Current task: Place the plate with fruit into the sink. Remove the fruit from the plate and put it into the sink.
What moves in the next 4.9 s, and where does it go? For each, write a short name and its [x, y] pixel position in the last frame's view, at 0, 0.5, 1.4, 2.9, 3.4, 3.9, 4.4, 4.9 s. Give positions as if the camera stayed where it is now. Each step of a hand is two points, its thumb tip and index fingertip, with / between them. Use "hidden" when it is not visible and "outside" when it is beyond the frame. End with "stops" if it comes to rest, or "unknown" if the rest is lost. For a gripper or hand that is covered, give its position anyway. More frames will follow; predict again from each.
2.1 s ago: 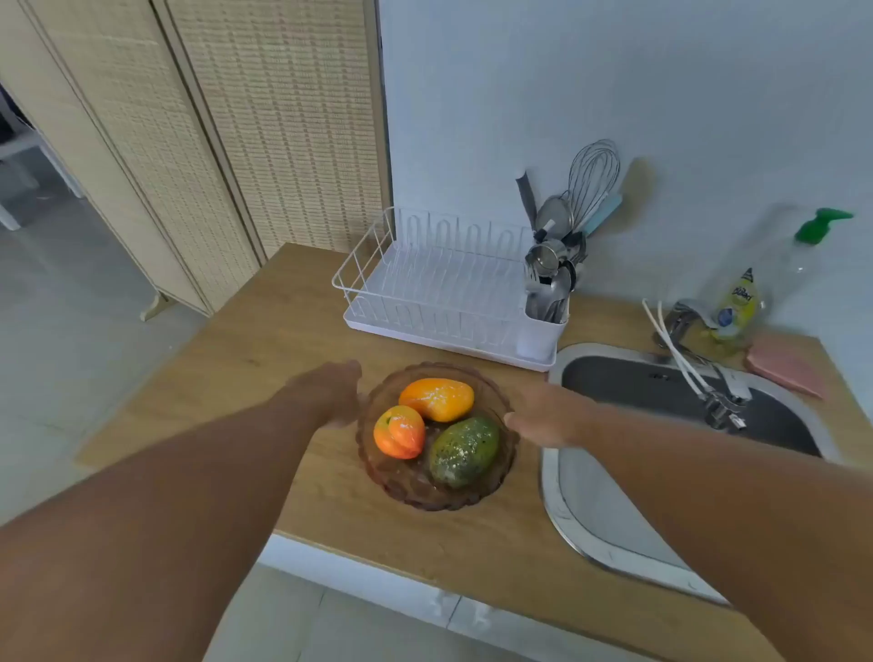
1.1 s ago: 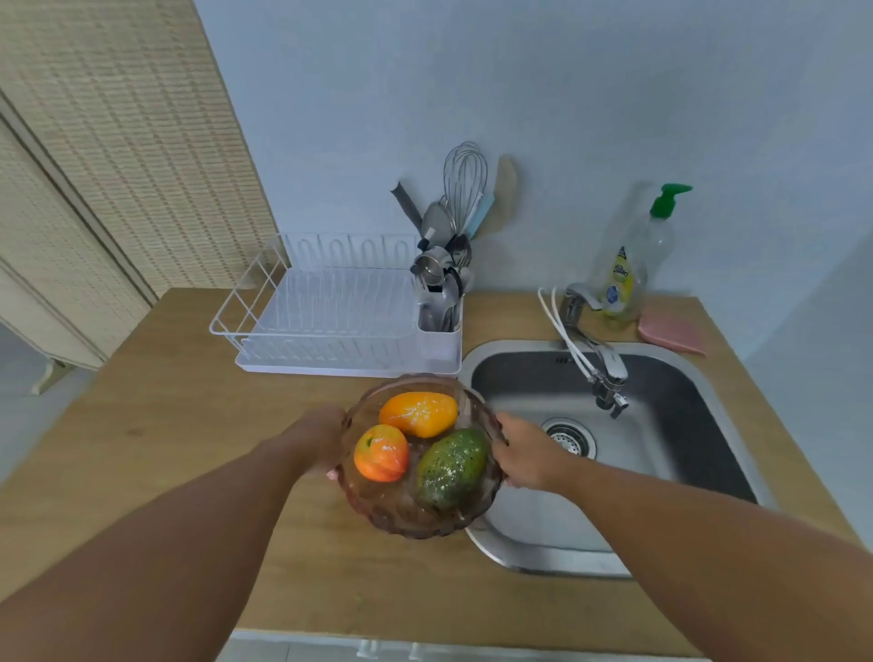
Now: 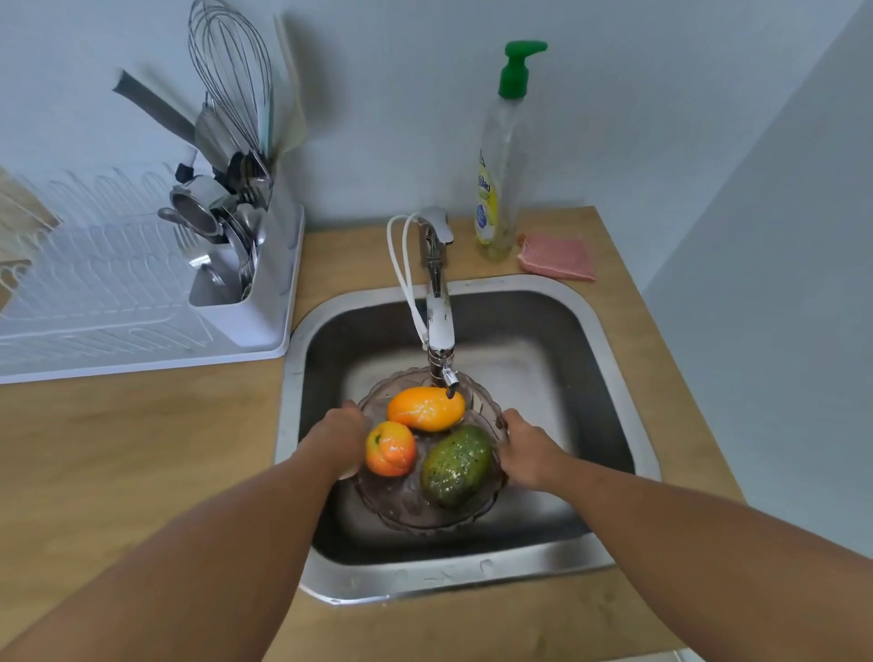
yellow-orange mango: [427, 408] [428, 412] [430, 412] [517, 376] [517, 385] stops
red-yellow apple: [390, 449] [394, 454] [402, 437] [402, 437] [402, 437] [402, 437] [423, 412] [445, 399]
left hand: [350, 437]/[348, 416] [358, 447]/[355, 427] [419, 431]/[399, 398] [502, 383]/[496, 359] [498, 382]/[493, 363] [404, 392]/[391, 357] [417, 408]/[415, 410] [444, 385]/[423, 390]
right hand: [501, 442]/[498, 429] [502, 442]/[499, 433] [465, 417]/[467, 403] [539, 392]/[547, 377] [537, 402]/[547, 385] [494, 382]/[494, 357] [428, 410]/[444, 401] [456, 415]/[467, 391]

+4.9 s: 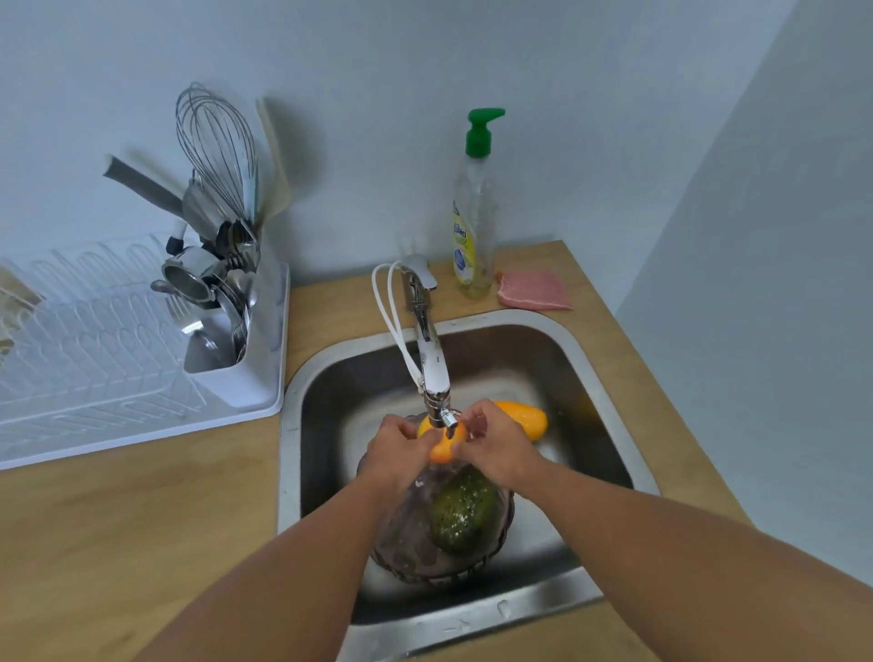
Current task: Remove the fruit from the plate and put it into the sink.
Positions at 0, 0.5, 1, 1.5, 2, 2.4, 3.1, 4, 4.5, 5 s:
red-yellow apple: [443, 440] [546, 450] [537, 461] [535, 458] [534, 451] stops
green avocado: [465, 509] [465, 509] [465, 509] [465, 509] [465, 509] [463, 501] [480, 482] [565, 524] [559, 528] [543, 528]
left hand: [440, 426]/[420, 432] [535, 460]/[518, 436] [530, 473]/[521, 447] [520, 465]/[510, 429] [434, 478]/[421, 437] [479, 547]/[449, 495] [486, 528]/[472, 471] [565, 551]/[554, 498] [558, 560]/[548, 501] [394, 470]/[378, 450]
right hand: [455, 453]/[463, 429] [546, 467]/[554, 443] [537, 472]/[550, 453] [537, 477]/[551, 444] [483, 466]/[489, 432] [479, 485]/[474, 467] [497, 477]/[487, 456] [591, 521]/[573, 506] [572, 518]/[558, 500] [495, 461]/[507, 464]

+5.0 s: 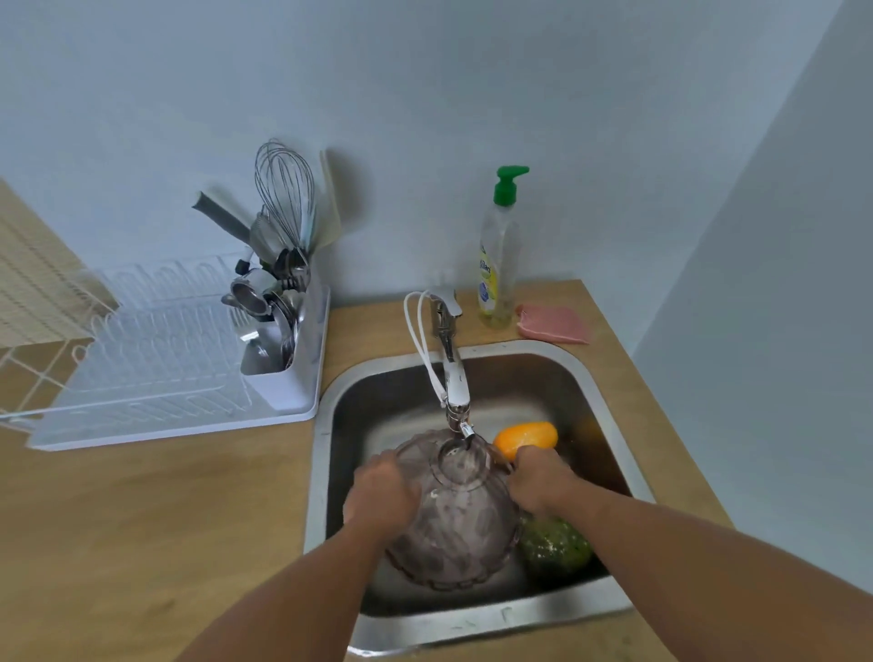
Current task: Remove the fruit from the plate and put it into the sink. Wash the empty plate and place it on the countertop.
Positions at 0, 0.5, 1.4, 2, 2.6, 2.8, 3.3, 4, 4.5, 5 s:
scalloped brown glass plate: [452, 509] [446, 510] [436, 467] [450, 481] [456, 481] [455, 481] [436, 480] [427, 485] [431, 506] [442, 512]
left hand: [414, 478]/[400, 459] [393, 506]/[382, 508] [369, 472]/[350, 458] [380, 481]/[366, 474] [383, 477]/[373, 469] [385, 473]/[375, 467] [367, 474]/[364, 470] [358, 484]/[358, 482] [368, 442]/[371, 466] [384, 433]/[400, 470]
right hand: [508, 479]/[520, 482] [507, 501]/[510, 511] [488, 311]/[483, 326] [459, 322]/[449, 326] [473, 297]/[469, 320] [472, 419]/[478, 408] [437, 463]/[436, 422] [431, 512]/[433, 491] [472, 471]/[481, 491] [468, 431]/[464, 432]

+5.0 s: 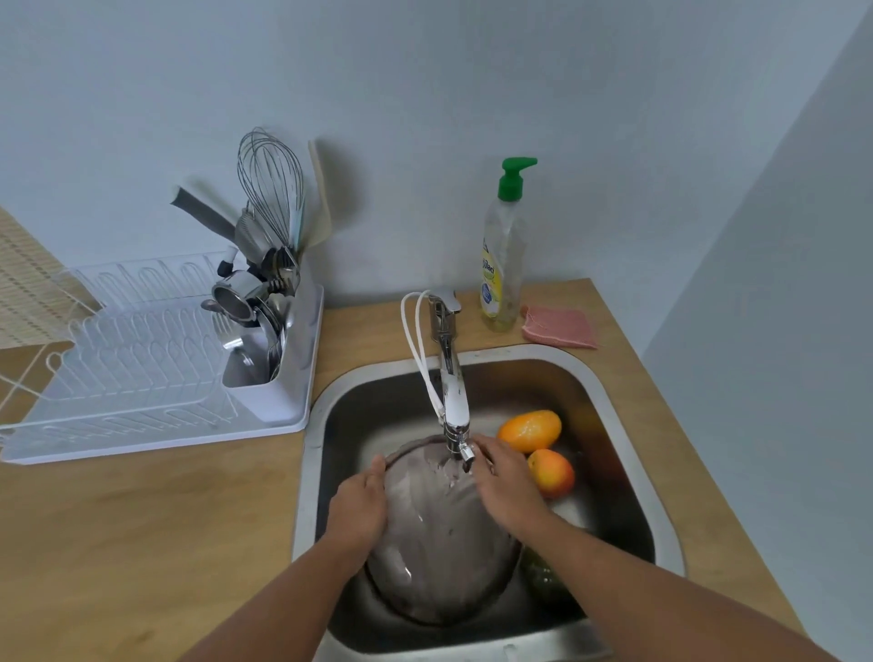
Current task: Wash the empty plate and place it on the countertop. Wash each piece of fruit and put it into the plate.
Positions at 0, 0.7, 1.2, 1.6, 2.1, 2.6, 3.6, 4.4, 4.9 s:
scalloped brown glass plate: [441, 531] [431, 500] [419, 525] [425, 507] [453, 496] [443, 512] [94, 616] [137, 533] [137, 533]
left hand: [378, 449]/[395, 486] [350, 468]/[383, 492] [339, 483]/[368, 500] [344, 489]/[367, 494] [377, 447]/[384, 486] [344, 515]/[368, 465] outside [429, 585]/[433, 557] [505, 457]/[492, 446]
right hand: [468, 445]/[464, 445] [447, 459]/[449, 433] [371, 505]/[351, 469] [484, 479]/[469, 458] [523, 532]/[504, 476] [512, 548]/[493, 504] [175, 550]/[170, 563] [470, 527]/[466, 539] [548, 421]/[546, 403]

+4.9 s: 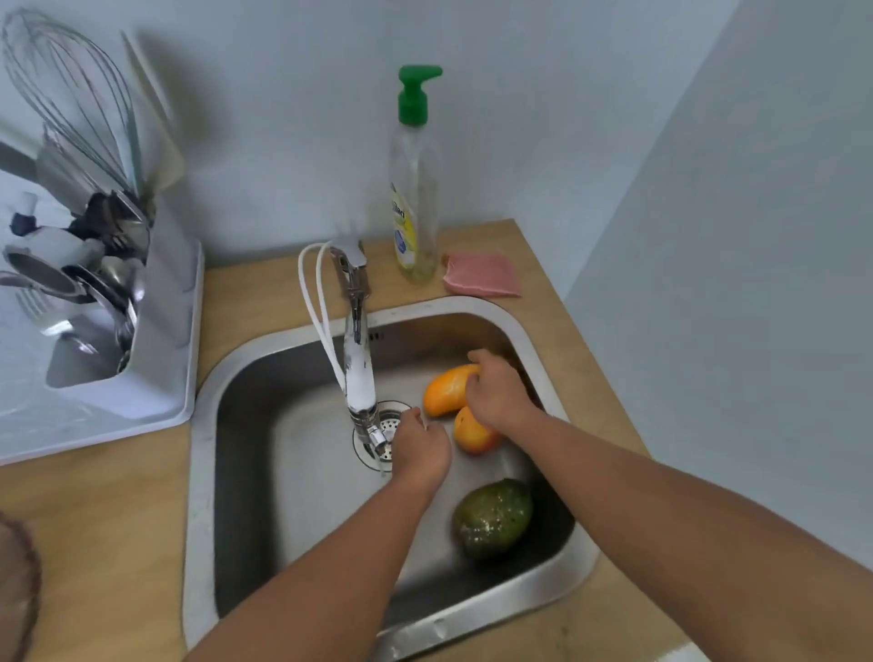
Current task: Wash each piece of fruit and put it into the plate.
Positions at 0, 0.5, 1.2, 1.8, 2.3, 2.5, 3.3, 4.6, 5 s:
yellow-orange mango: [450, 389] [427, 392] [382, 503] [363, 475] [371, 458] [377, 457] [378, 449] [302, 501] outside
left hand: [431, 421]/[418, 409] [399, 375]/[404, 394] [365, 475]/[380, 474] [362, 448]/[398, 429] [371, 430]/[397, 434] [381, 432]/[396, 450] [331, 434]/[390, 440] [248, 507]/[232, 481] outside
right hand: [474, 377]/[473, 357] [455, 393]/[441, 376] [358, 418]/[365, 433] [353, 431]/[359, 408] [367, 458]/[378, 415] [366, 499]/[374, 442] [362, 484]/[353, 449] [341, 494]/[333, 505] outside

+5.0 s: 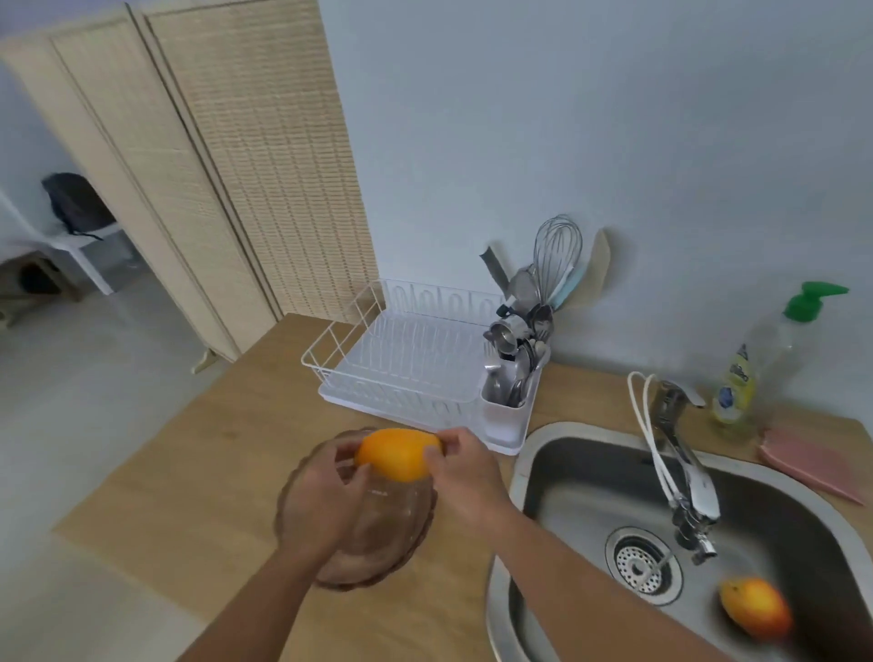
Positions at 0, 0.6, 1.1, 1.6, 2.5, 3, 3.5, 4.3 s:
yellow-orange mango: [398, 455] [360, 474] [360, 466] stops
red-yellow apple: [756, 607] [756, 607] [756, 607] [751, 598] [644, 586] [621, 567] [660, 562] [655, 621]
left hand: [371, 467]/[363, 449] [345, 483]/[329, 464] [527, 493]/[524, 473] [710, 609]/[699, 592] [666, 552]/[686, 577] [627, 530]/[649, 562] [655, 551]/[676, 566] [662, 576]/[682, 594]
right hand: [430, 444]/[433, 435] [383, 454]/[388, 446] [525, 504]/[524, 501] [758, 608]/[754, 594] [685, 556]/[670, 547] [651, 531]/[639, 541] [682, 524]/[664, 525] [680, 550]/[660, 548]

